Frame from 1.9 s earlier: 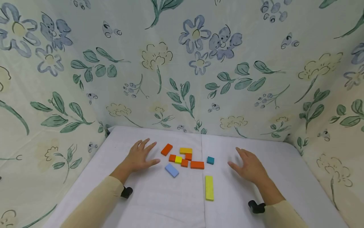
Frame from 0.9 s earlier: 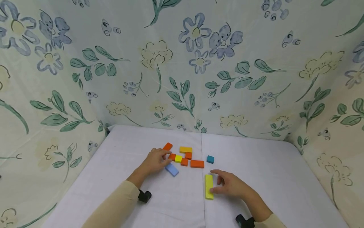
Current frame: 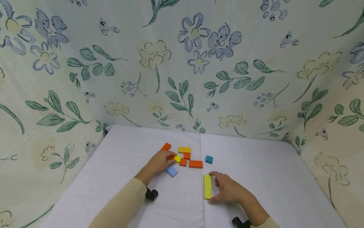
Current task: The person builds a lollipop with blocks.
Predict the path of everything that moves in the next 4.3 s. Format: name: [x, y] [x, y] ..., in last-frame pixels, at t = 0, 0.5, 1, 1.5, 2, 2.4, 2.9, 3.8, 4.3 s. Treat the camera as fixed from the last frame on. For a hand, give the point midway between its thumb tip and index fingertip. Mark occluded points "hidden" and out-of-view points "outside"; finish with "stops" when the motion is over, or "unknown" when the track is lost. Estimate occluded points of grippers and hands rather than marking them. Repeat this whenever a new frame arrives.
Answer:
long yellow block: [208, 187] [201, 188] [190, 192] [186, 193] stops
small yellow square block: [177, 158] [178, 158] [177, 158] [178, 159] [177, 158] [178, 159] [182, 163] [186, 173] [187, 176]
left hand: [179, 159] [179, 160] [179, 160] [179, 159] [179, 159] [179, 160] [184, 165] [187, 175] [188, 175]
right hand: [211, 189] [203, 190] [192, 194] [189, 196] stops

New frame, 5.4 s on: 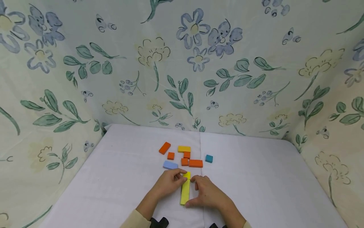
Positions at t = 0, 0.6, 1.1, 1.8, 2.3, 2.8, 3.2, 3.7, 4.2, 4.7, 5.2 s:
orange rectangular block: [196, 163] [196, 163] [195, 164] [194, 170] [190, 170] stops
right hand: [190, 195] [200, 169] [204, 165] [201, 171] [198, 172] [196, 173] [196, 173] [196, 173] [196, 173] [196, 168] [189, 163]

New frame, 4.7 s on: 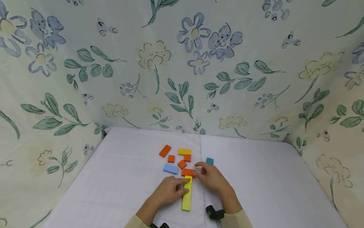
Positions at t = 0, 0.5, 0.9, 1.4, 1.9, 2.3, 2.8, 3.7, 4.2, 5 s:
small orange square block: [188, 158] [188, 158] [187, 156] [187, 154] [187, 154] [187, 154] [187, 154] [190, 153] [191, 154] [193, 164]
right hand: [196, 171] [190, 166] [187, 165] [188, 165] [189, 165] [189, 166] [189, 166] [193, 156] [194, 156] [198, 165]

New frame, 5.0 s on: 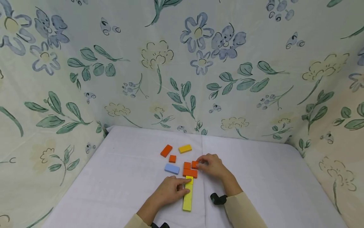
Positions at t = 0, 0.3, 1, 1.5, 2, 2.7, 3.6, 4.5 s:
golden yellow rectangular block: [185, 149] [185, 149] [185, 149] [185, 149] [185, 149] [186, 149] [190, 151] [203, 162]
right hand: [199, 166] [199, 166] [198, 167] [199, 166] [199, 156] [195, 149] [193, 153] [207, 162]

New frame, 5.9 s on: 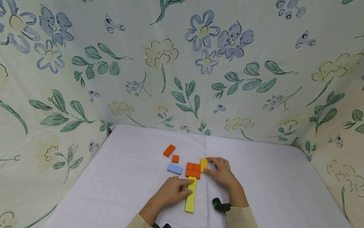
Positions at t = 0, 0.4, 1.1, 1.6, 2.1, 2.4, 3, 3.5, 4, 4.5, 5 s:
small orange square block: [175, 159] [175, 159] [175, 159] [175, 159] [179, 157] [181, 155] stops
light blue rectangular block: [175, 169] [175, 169] [175, 169] [174, 168] [175, 166] [180, 165] [183, 163] stops
left hand: [197, 188] [196, 184] [176, 171] [175, 172] [175, 168] [180, 167] [184, 165] stops
right hand: [208, 165] [208, 165] [208, 165] [208, 165] [208, 166] [209, 165] [208, 165] [208, 166] [208, 166] [209, 165] [215, 161]

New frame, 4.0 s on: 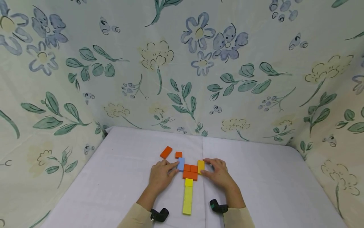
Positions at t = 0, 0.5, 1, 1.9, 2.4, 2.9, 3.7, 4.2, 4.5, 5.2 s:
small teal square block: hidden hidden [216, 166] [216, 166] [215, 168] [213, 164] [189, 160] stops
right hand: [205, 167] [206, 166] [212, 162] [222, 169] [219, 170] [217, 166] [192, 162] [191, 162] [192, 159] [206, 165]

